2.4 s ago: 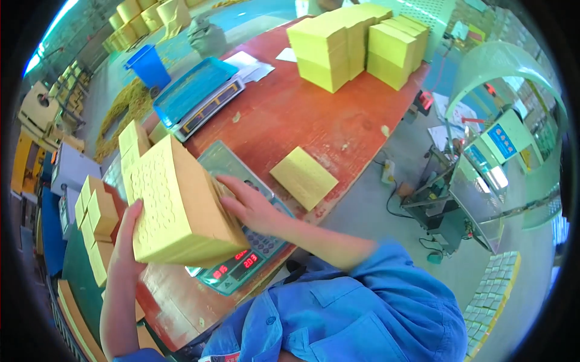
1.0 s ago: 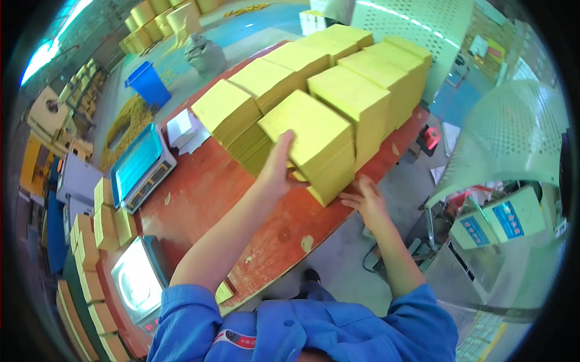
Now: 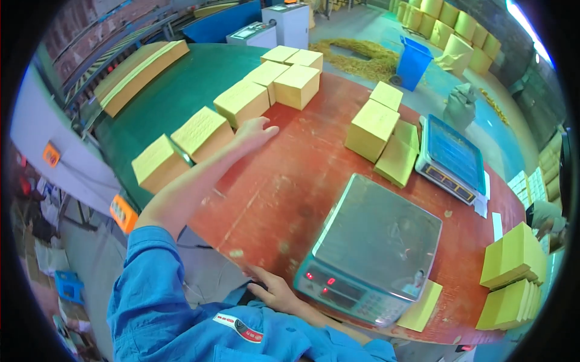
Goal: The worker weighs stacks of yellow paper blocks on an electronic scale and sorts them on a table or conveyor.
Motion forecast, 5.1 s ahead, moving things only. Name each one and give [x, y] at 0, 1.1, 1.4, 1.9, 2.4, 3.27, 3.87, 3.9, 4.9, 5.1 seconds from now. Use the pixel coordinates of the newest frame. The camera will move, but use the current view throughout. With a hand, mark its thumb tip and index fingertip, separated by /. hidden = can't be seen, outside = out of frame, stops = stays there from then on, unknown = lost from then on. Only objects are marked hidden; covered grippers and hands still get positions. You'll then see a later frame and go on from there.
yellow paper block: [297, 86] [261, 199] [233, 254] [386, 242] [394, 244] stops
yellow paper block: [306, 61] [306, 61] [306, 61] [306, 61] [306, 61] [327, 89] [218, 253] [217, 255] [309, 321] [432, 235]
left hand: [280, 129]/[270, 122] [253, 231]/[268, 193] [226, 283]/[225, 247] [332, 233]/[372, 235] [282, 157]/[278, 174] [334, 101]/[333, 83] [213, 263]/[219, 230] [212, 266]/[209, 228] [266, 238]/[300, 217] [443, 177]/[434, 176]
right hand: [252, 288]/[248, 266] [239, 288]/[235, 279] [236, 295]/[235, 273] [359, 299]/[390, 277] [255, 273]/[251, 245] [248, 253]/[250, 233] [250, 239]/[255, 217] [248, 244]/[253, 222] [370, 298]/[359, 269] [462, 239]/[442, 229]

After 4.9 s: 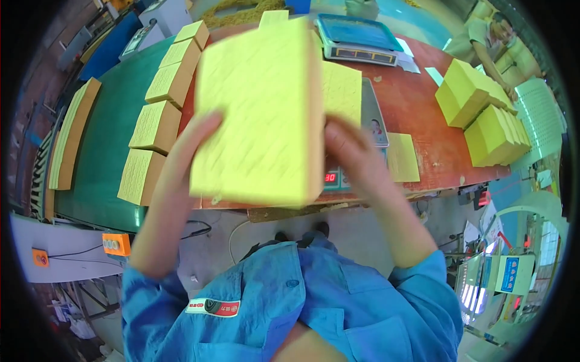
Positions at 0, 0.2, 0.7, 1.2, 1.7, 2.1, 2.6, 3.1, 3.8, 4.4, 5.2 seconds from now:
yellow paper block: [341, 95] [341, 95] [341, 95] [341, 95] [316, 109] [318, 105] [318, 105] [318, 105] [310, 106] [307, 134] [450, 149]
yellow paper block: [259, 113] [334, 54] [339, 68] [337, 68] [319, 55] [326, 80] [326, 80] [326, 80] [312, 52] [292, 79] [445, 117]
left hand: [212, 113]/[235, 104] [314, 18]/[319, 32] [323, 38]/[323, 49] [296, 37]/[303, 48] [279, 52]/[293, 55] [199, 149]/[180, 143] unknown
right hand: [326, 129]/[309, 125] [377, 63]/[358, 68] [369, 80]/[356, 88] [368, 83]/[360, 82] [342, 46]/[320, 55] [411, 92]/[404, 83] [421, 154]/[421, 145] [420, 151]/[421, 143] [338, 58]/[317, 55] [329, 152]/[312, 152] [464, 151]/[455, 151]

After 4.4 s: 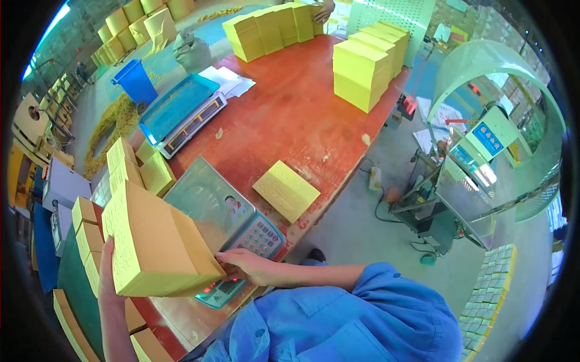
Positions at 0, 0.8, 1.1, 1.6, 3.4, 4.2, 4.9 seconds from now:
tall yellow paper stack: [359, 77] [359, 77] [359, 77] [359, 77] [293, 69] [275, 66] [292, 51]
yellow paper block: [192, 258] [329, 125] [343, 116] [342, 115] [294, 103] [263, 103] [270, 79]
yellow paper block: [140, 240] [297, 106] [323, 88] [320, 86] [268, 81] [235, 82] [260, 56]
tall yellow paper stack: [374, 59] [374, 59] [374, 59] [374, 59] [319, 53] [300, 44] [309, 40]
tall yellow paper stack: [385, 47] [385, 47] [385, 47] [385, 47] [338, 39] [314, 33] [325, 33]
tall yellow paper stack: [393, 39] [393, 39] [393, 39] [393, 39] [353, 21] [325, 21] hidden
tall yellow paper stack: [401, 33] [401, 33] [401, 33] [401, 33] [362, 13] [329, 13] hidden
left hand: [110, 236]/[130, 229] [286, 97]/[295, 103] [321, 75]/[322, 84] [334, 125]/[302, 120] [299, 118]/[288, 117] [276, 92]/[255, 92] [295, 271]/[283, 267]
right hand: [217, 256]/[210, 262] [343, 111]/[336, 119] [372, 114]/[360, 116] [397, 78]/[394, 77] [367, 38]/[360, 42] [350, 30]/[344, 34] [324, 131]/[323, 138]

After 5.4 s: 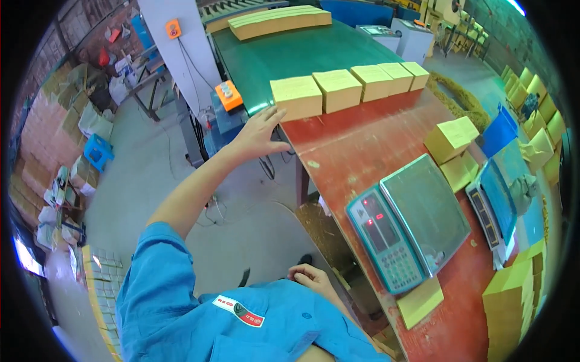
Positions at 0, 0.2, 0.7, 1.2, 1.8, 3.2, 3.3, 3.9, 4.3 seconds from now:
yellow paper block: [296, 98] [301, 101] [305, 125] [340, 154] [443, 202] [435, 210] stops
yellow paper block: [337, 91] [337, 91] [337, 91] [337, 91] [337, 91] [305, 175] [314, 166] [467, 179] [462, 182]
left hand: [287, 148]/[286, 110] [298, 115]/[298, 79] [296, 131]/[302, 100] [324, 127]/[340, 146] [382, 146]/[382, 169] [290, 156]/[306, 150] [295, 139]/[313, 145] [476, 149]/[466, 160] [471, 152]/[461, 160]
right hand: [298, 276]/[292, 271] [289, 247]/[284, 244] [284, 184]/[281, 179] [303, 185]/[337, 177] [420, 224]/[443, 205] [325, 173]/[346, 176] [343, 184]/[359, 186] [485, 204]/[471, 202] [480, 207]/[463, 208]

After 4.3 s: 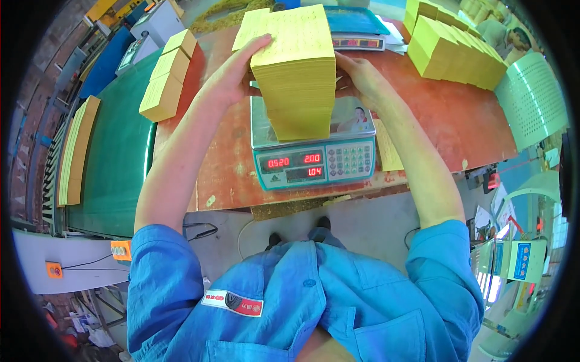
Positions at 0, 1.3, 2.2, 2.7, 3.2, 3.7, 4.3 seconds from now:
thin bunch of yellow paper sheets: [389, 147] [389, 147] [389, 147] [389, 147] [395, 142] [393, 142] [400, 138]
left hand: [269, 36]/[273, 48] [186, 131]/[213, 117] [200, 109]/[225, 94] [396, 179]/[399, 171] [393, 169]/[395, 165] [392, 171]/[394, 161] [398, 161]/[400, 159]
right hand: [333, 53]/[322, 70] [396, 62]/[368, 56] [420, 91]/[403, 85] [444, 140]/[436, 133] [430, 175]/[423, 172] [432, 172]/[426, 169] [431, 164]/[423, 164]

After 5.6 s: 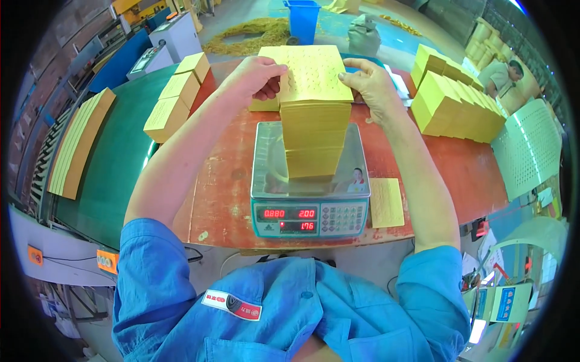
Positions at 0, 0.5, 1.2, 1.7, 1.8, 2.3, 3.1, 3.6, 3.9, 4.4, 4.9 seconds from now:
yellow paper block: [314, 158] [314, 158] [314, 158] [281, 164] [311, 165] [316, 178] [484, 171] [498, 163] [497, 157] stops
yellow paper block: [315, 119] [315, 119] [315, 119] [276, 113] [310, 117] [311, 127] [486, 147] [502, 144] stops
thin bunch of yellow paper sheets: [313, 73] [316, 79] [288, 80] [269, 81] [295, 94] [285, 103] [483, 139] [503, 137] hidden hidden hidden
left hand: [286, 68]/[279, 81] [246, 70]/[247, 75] [174, 90]/[175, 96] [268, 95]/[266, 87] [278, 95]/[280, 99] [276, 108]/[285, 118] [486, 143]/[475, 146] [504, 136]/[492, 139] [511, 147]/[504, 125] [215, 101]/[190, 94] [179, 128]/[162, 110]
right hand: [340, 76]/[342, 66] [368, 79]/[372, 70] [360, 98]/[353, 99] [326, 110]/[308, 113] [327, 126]/[315, 124] [333, 195]/[317, 198] [486, 183]/[483, 182] [479, 200]/[482, 195] [484, 204]/[485, 200] [406, 192]/[389, 179] [226, 239]/[217, 231]

